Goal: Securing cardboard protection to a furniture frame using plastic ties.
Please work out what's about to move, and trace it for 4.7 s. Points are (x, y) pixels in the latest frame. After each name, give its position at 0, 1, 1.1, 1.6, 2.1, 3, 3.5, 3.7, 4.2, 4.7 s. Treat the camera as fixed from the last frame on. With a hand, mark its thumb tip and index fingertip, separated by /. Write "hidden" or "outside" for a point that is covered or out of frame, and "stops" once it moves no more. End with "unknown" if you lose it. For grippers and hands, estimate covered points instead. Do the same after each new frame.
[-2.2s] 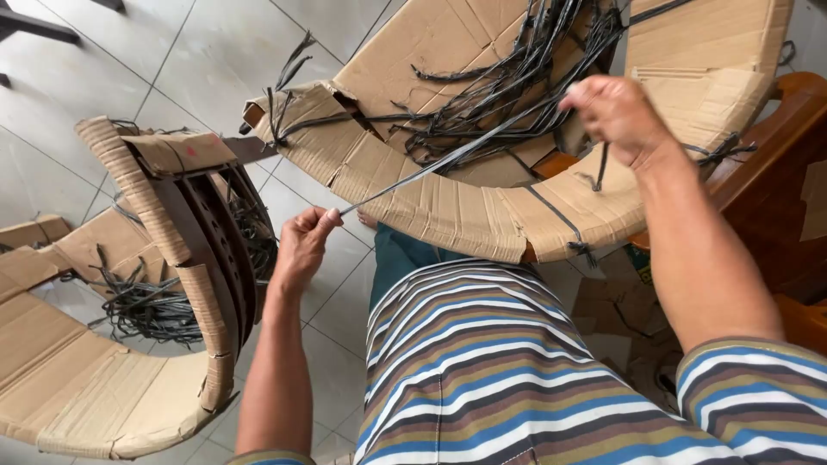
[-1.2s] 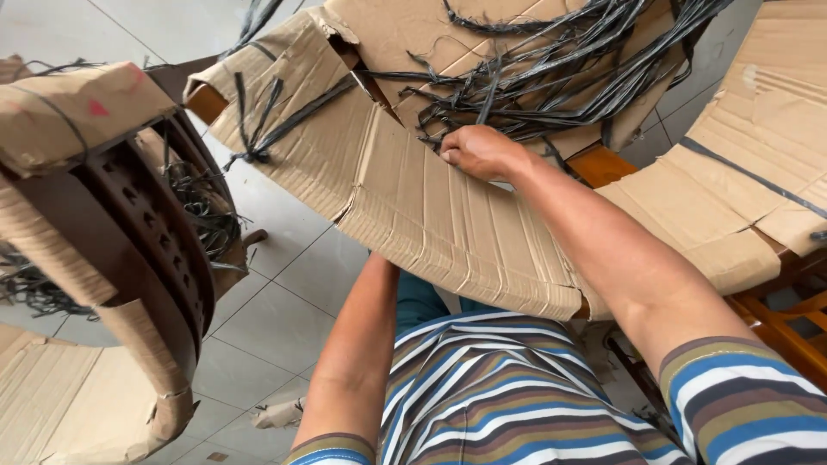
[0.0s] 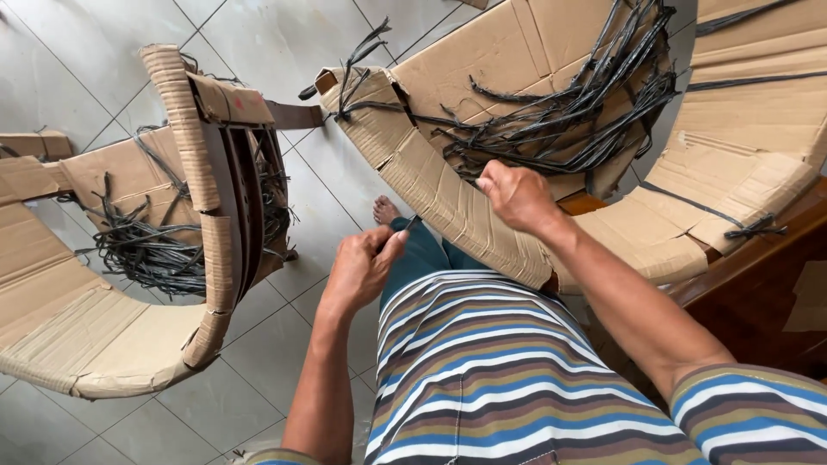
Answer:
black plastic tie strip: (413, 222) (448, 212) (448, 212) (463, 203) (439, 192) (430, 211) (446, 213) (429, 206) (430, 220) (431, 222)
left hand: (405, 233)/(401, 257) (445, 220)/(441, 207) (447, 217)/(441, 208) (449, 216)/(447, 214) (427, 202)/(430, 200) (435, 206)/(444, 209) (435, 202)/(442, 210) (431, 203)/(439, 209) (422, 203)/(431, 212) (423, 216)/(415, 203)
right hand: (480, 188)/(484, 188) (450, 208)/(447, 220) (451, 207)/(448, 220) (487, 177)/(473, 187) (482, 218)/(478, 206) (446, 227)/(435, 219) (464, 208)/(450, 190) (445, 233)/(426, 203) (432, 233)/(427, 222) (438, 233)/(447, 237)

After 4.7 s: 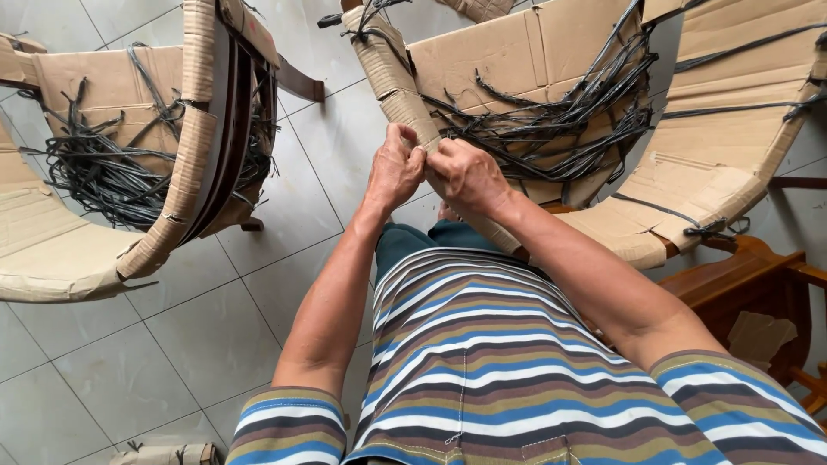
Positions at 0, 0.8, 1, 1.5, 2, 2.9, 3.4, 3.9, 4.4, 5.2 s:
black plastic tie strip: (425, 156) (425, 162) (424, 159) (431, 160) (442, 153) (424, 141) (428, 143) (423, 145) (426, 150) (429, 159)
left hand: (419, 150)/(412, 139) (432, 172)/(420, 169) (419, 170)/(417, 170) (417, 178)/(414, 181) (442, 163)/(443, 157) (427, 145)/(427, 139) (430, 162)/(416, 130) (430, 166)/(419, 131) (419, 160)/(420, 132) (433, 161)/(424, 162)
right hand: (430, 166)/(438, 173) (429, 158)/(433, 165) (430, 152)/(435, 159) (461, 152)/(462, 159) (451, 153)/(455, 161) (434, 162)/(434, 157) (436, 151)/(435, 144) (438, 155)/(428, 150) (432, 156)/(430, 157) (433, 156)/(429, 159)

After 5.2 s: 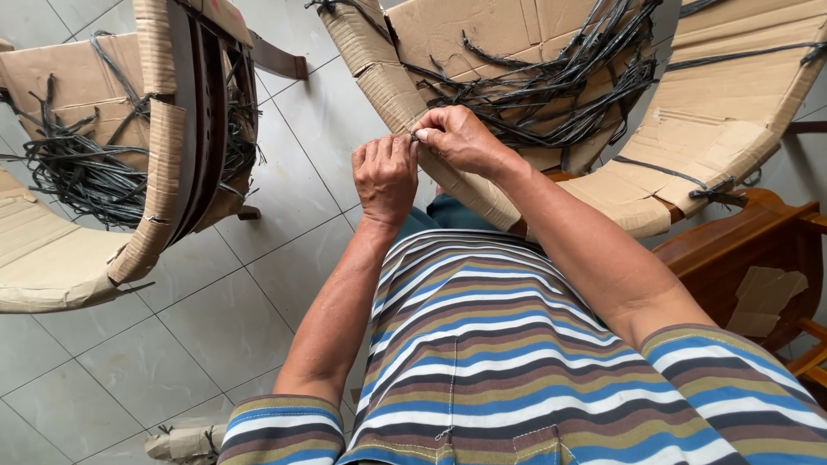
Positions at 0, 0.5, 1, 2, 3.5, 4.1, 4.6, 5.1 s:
black plastic tie strip: hidden hidden hidden hidden (597, 155) (580, 205) (594, 212) (585, 175)
left hand: (418, 139)/(408, 141) (406, 152)/(403, 159) (404, 149)/(401, 151) (380, 92)/(342, 93) (531, 160)/(513, 121) (562, 201)/(569, 230) (477, 232)/(474, 257) (477, 224)/(474, 235)
right hand: (418, 134)/(415, 137) (433, 125)/(433, 126) (438, 141)/(437, 144) (533, 123)/(541, 106) (643, 91)/(638, 55) (628, 126)/(632, 102) (677, 155)/(699, 135) (659, 116)/(670, 106)

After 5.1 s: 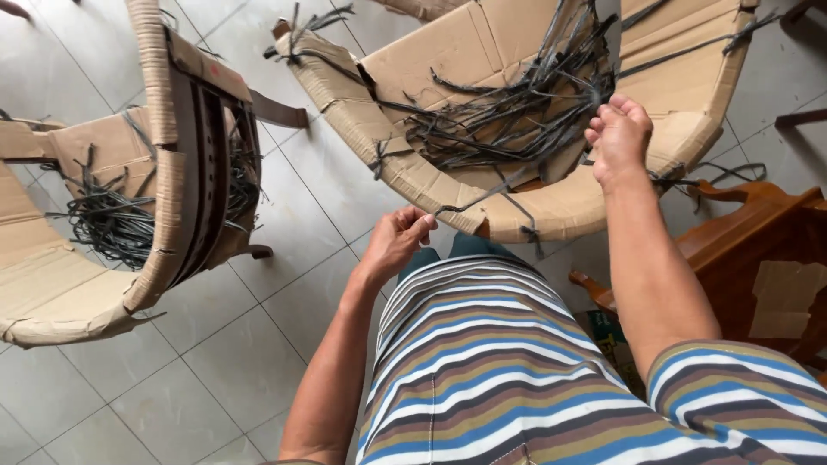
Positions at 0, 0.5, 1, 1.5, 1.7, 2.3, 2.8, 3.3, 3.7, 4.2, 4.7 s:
black plastic tie strip: (536, 165) (477, 172) (494, 118) (463, 177) (456, 179) (469, 166) (470, 172) (453, 190) (450, 204) (443, 205) (435, 208)
left hand: (434, 216)/(435, 227) (435, 180)/(443, 191) (389, 215)/(399, 223) (429, 227)/(430, 235) (435, 235)/(437, 246) (411, 252)/(415, 267) (444, 220)/(454, 230) (458, 205)/(460, 193) (451, 210)/(455, 203) (431, 201)/(438, 207) (429, 198)/(438, 211)
right hand: (603, 107)/(612, 97) (493, 168)/(488, 177) (534, 96)/(535, 108) (462, 170)/(461, 175) (454, 175)/(453, 182) (503, 146)/(509, 157) (495, 178)/(500, 188) (458, 203)/(467, 205) (445, 193)/(441, 199) (458, 197)/(445, 198) (444, 209)/(440, 196)

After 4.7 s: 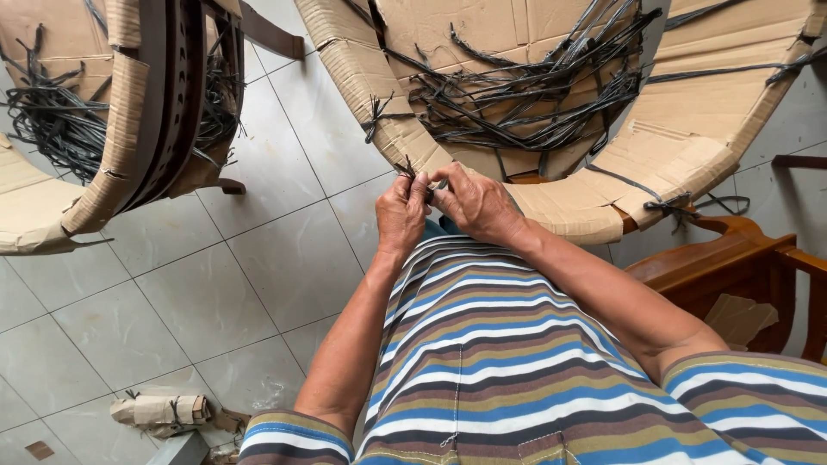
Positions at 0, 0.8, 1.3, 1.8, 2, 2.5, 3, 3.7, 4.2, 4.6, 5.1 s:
left hand: (423, 175)/(430, 191) (405, 170)/(403, 160) (432, 200)/(424, 210) (432, 212)/(424, 224) (427, 214)/(422, 224) (426, 221)/(429, 231) (443, 197)/(438, 183) (423, 181)/(425, 183) (425, 175)/(427, 175) (427, 170)/(428, 169) (428, 170)/(430, 177)
right hand: (437, 193)/(435, 178) (432, 198)/(432, 201) (432, 192)/(431, 196) (439, 183)/(448, 185) (439, 174)/(450, 176) (450, 173)/(455, 181) (447, 189)/(453, 190) (434, 190)/(428, 188) (432, 191)/(429, 186) (439, 184)/(436, 183) (447, 184)/(441, 185)

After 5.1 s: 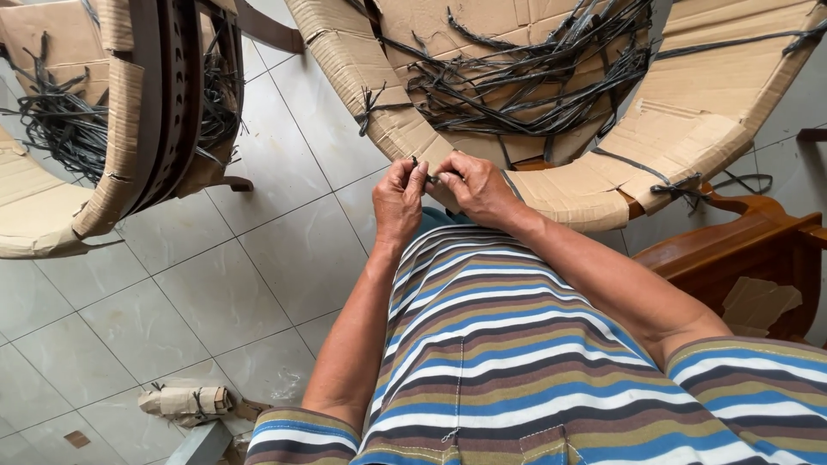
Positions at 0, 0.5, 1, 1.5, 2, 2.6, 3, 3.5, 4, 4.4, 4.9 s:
black plastic tie strip: (429, 177) (426, 165) (424, 181) (425, 183) (428, 181) (430, 188) (433, 185) (436, 183) (440, 181) (445, 177) (446, 176)
left hand: (423, 162)/(426, 169) (428, 185)/(404, 150) (421, 189)/(411, 161) (421, 182)/(423, 181) (428, 185)/(424, 184) (423, 198)/(421, 199) (420, 203)/(420, 202) (431, 201)/(422, 187) (434, 191)/(431, 190) (431, 193)/(429, 190) (421, 198)/(411, 172)
right hand: (442, 175)/(437, 176) (431, 170)/(431, 169) (427, 182)/(418, 175) (429, 180)/(430, 183) (431, 176)/(432, 181) (437, 177)/(442, 178) (443, 173)/(449, 177) (446, 175)/(451, 177) (448, 166)/(454, 171) (494, 153)/(492, 140) (577, 176)/(576, 166)

